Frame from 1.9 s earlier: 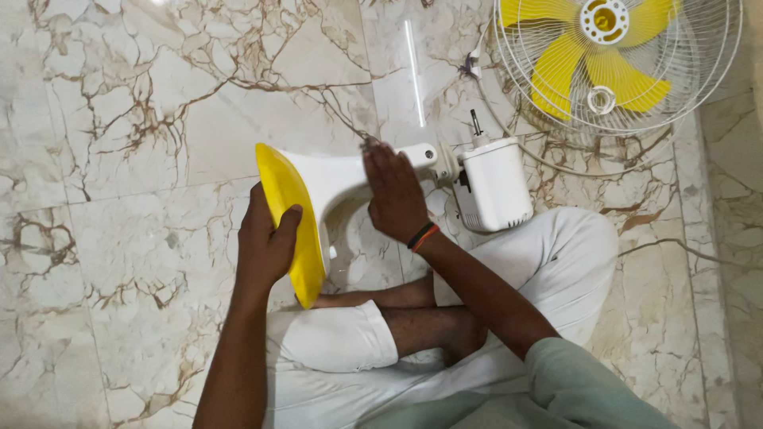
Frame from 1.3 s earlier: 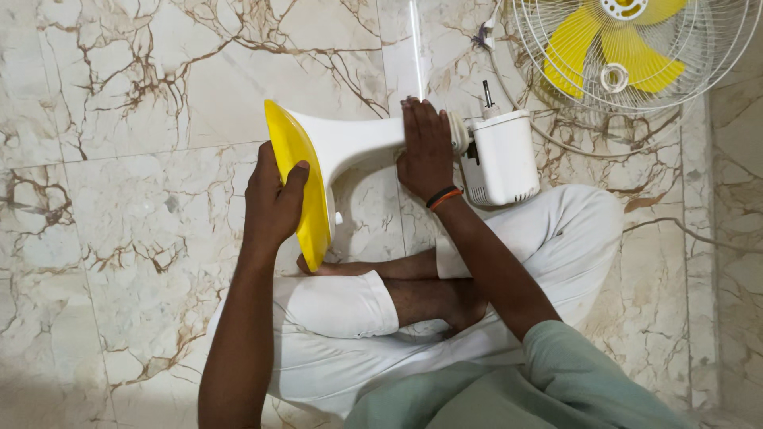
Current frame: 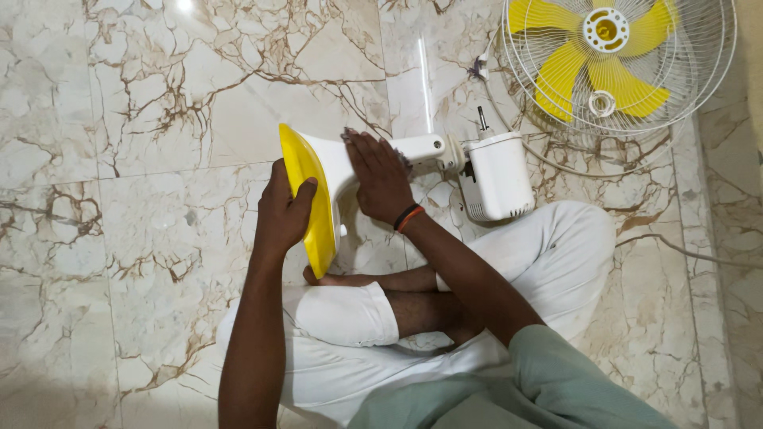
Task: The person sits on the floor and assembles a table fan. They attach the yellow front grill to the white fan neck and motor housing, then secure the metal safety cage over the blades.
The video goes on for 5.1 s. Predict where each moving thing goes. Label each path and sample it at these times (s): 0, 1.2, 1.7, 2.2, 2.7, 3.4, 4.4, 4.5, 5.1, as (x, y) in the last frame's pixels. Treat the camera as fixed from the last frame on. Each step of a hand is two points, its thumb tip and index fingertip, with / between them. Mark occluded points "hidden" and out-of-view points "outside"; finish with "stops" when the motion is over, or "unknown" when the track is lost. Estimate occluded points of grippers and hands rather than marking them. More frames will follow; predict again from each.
white fan body with yellow base: (376, 155) (373, 149) (373, 142) (381, 132) (373, 128) (366, 130) (366, 137) (368, 134) (378, 136)
small purple-grey cleaning rag: (354, 138) (372, 128) (380, 117) (353, 118) (335, 118) (342, 202) (312, 169) (319, 171) (313, 168)
left hand: (311, 179)/(299, 162) (329, 202)/(329, 215) (309, 143)/(315, 171) (305, 139)/(313, 167) (303, 135)/(313, 167) (300, 138)/(313, 169) (281, 137)/(317, 161) (281, 140)/(319, 160) (328, 195)/(324, 197)
right hand: (367, 182)/(350, 140) (377, 177)/(366, 135) (375, 161)/(375, 121) (354, 170)/(353, 133) (334, 179)/(343, 128) (342, 220)/(335, 165) (312, 202)/(305, 188) (317, 177)/(312, 168) (302, 135)/(293, 121)

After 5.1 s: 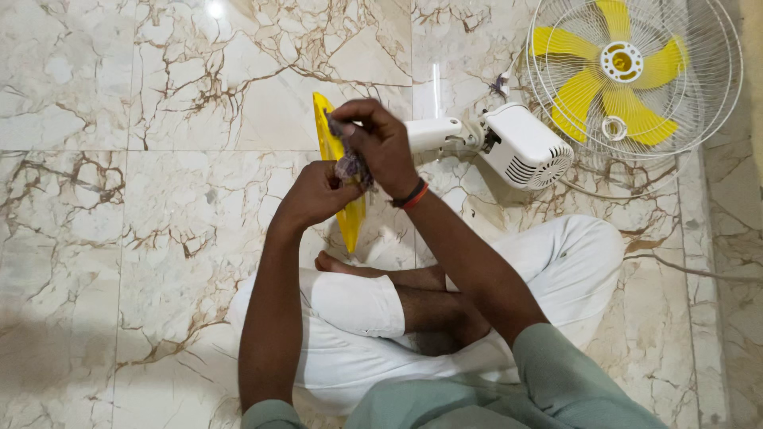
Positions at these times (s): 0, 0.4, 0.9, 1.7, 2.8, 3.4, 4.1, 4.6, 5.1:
small purple-grey cleaning rag: (351, 157) (330, 110) (330, 121) (327, 167) hidden hidden hidden hidden hidden
left hand: (357, 188)/(352, 191) (349, 214)/(337, 209) (345, 218)/(335, 213) (339, 225)/(331, 220) (349, 223)/(338, 218) stops
right hand: (345, 126)/(339, 112) (338, 137)/(326, 109) (326, 171)/(328, 128) (327, 163)/(335, 122) (375, 113)/(371, 113) (372, 112)/(376, 119) (365, 119)/(365, 121) (423, 118)/(427, 131) (355, 109)/(352, 113)

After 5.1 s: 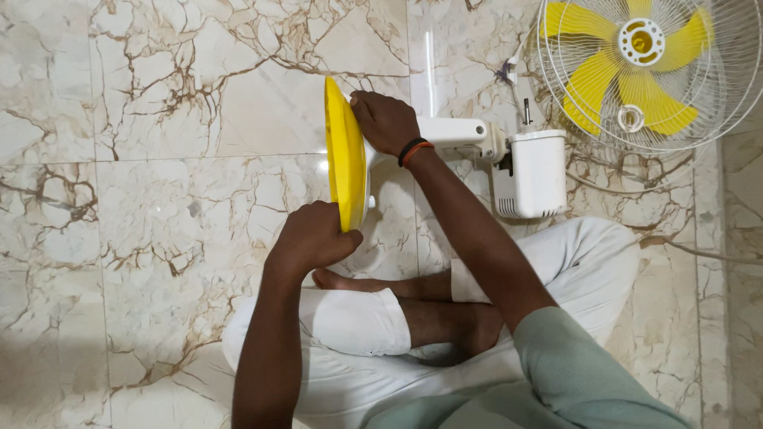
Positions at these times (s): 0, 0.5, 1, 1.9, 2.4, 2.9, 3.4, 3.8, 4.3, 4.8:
white fan body with yellow base: (417, 132) (414, 132) (408, 119) (401, 102) (405, 101) (402, 121) (402, 133) (402, 131) stops
small purple-grey cleaning rag: hidden hidden (395, 116) (402, 105) (417, 90) (418, 118) (420, 128) hidden hidden hidden
left hand: (355, 240)/(343, 236) (358, 237)/(346, 235) (357, 186)/(347, 188) (340, 63)/(328, 97) (339, 64)/(333, 104) (336, 103)/(331, 101) (339, 145)/(335, 131) (342, 152)/(340, 137) stops
right hand: (357, 102)/(353, 105) (447, 132)/(455, 108) (396, 151)/(396, 102) (410, 119)/(408, 70) (406, 95)/(420, 79) (404, 127)/(418, 98) (408, 136)/(421, 112) (424, 103)/(444, 131) (363, 104)/(371, 119) (453, 101)/(454, 119)

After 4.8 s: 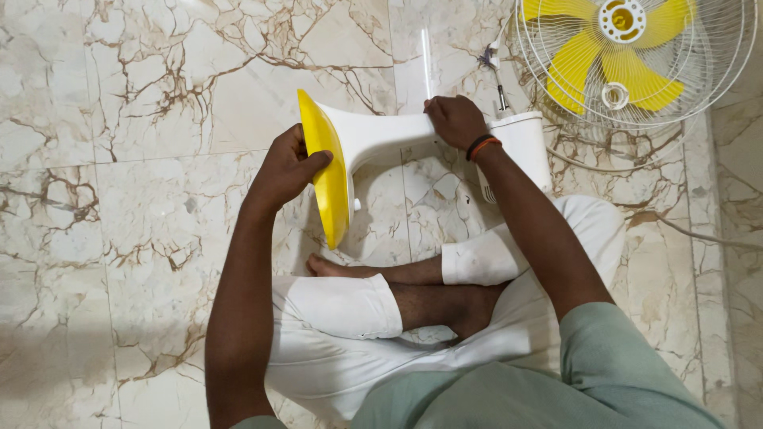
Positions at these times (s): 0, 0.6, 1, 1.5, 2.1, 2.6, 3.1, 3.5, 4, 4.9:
white fan body with yellow base: (389, 131) (389, 133) (390, 133) (392, 131) (391, 134) (391, 136) (388, 134) (387, 134) (385, 132) (406, 123)
small purple-grey cleaning rag: hidden hidden hidden hidden hidden (457, 128) (463, 134) (462, 120) (467, 122) (475, 127)
left hand: (328, 154)/(325, 140) (328, 155)/(323, 143) (327, 156)/(326, 142) (327, 155)/(324, 141) (325, 156)/(322, 142) (323, 158)/(320, 146) (319, 157)/(318, 144) (319, 156)/(318, 142) (315, 143)/(308, 139) (340, 209)/(329, 193)
right hand: (429, 101)/(433, 119) (445, 106)/(447, 114) (453, 115)/(456, 113) (473, 152)/(462, 134) (479, 156)/(463, 134) (469, 134)/(458, 109) (468, 142)/(463, 133) (468, 142)/(461, 129) (464, 133)/(460, 125) (477, 136)/(485, 111)

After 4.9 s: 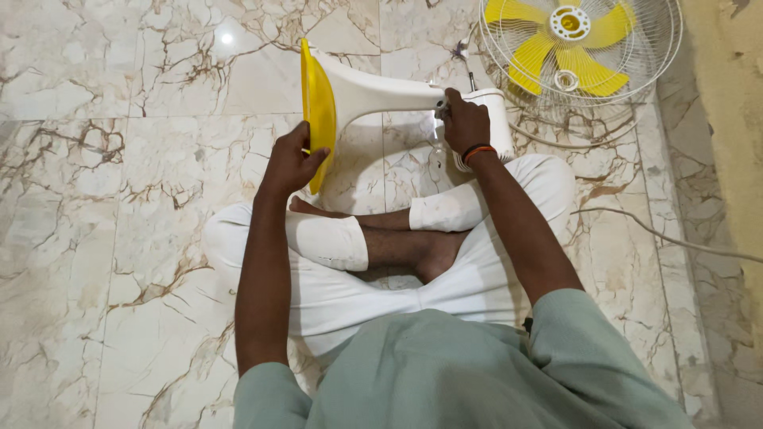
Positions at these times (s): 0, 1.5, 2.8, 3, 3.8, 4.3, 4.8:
white fan body with yellow base: (381, 94) (383, 149) (378, 147) stops
small purple-grey cleaning rag: (442, 108) (434, 127) hidden hidden hidden hidden (396, 123)
left hand: (326, 154)/(319, 142) (308, 131)/(311, 134) (296, 121)/(306, 122) (311, 123)/(308, 115) stops
right hand: (445, 117)/(448, 94) (441, 129)/(438, 127) (385, 156)/(379, 147) (393, 159)/(382, 143) (379, 152)/(376, 128) (413, 148)/(406, 139) (400, 127)/(395, 119)

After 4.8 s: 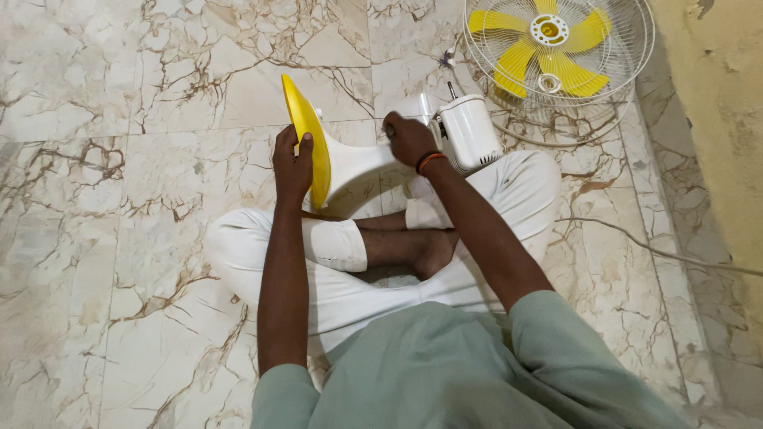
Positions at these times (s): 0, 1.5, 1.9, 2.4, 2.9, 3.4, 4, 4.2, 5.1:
white fan body with yellow base: (370, 157) (368, 155) (372, 154) (377, 154) (371, 151) (370, 152) (366, 151) (356, 148) (379, 117)
small purple-grey cleaning rag: (390, 130) (360, 145) (333, 161) (310, 100) (340, 149) (408, 130) (393, 124) (391, 123) (378, 113)
left hand: (308, 135)/(304, 124) (302, 132)/(300, 121) (300, 133)/(301, 124) (309, 142)/(314, 135) (305, 138)/(308, 132) (299, 140)/(297, 106) (300, 141)/(307, 136) (296, 145)/(298, 145) (327, 134)/(304, 133)
right hand: (393, 133)/(389, 126) (361, 197)/(354, 151) (336, 212)/(332, 160) (318, 108)/(314, 86) (349, 193)/(335, 158) (402, 158)/(397, 132) (395, 151)/(384, 127) (385, 143)/(370, 120) (403, 139)/(382, 120)

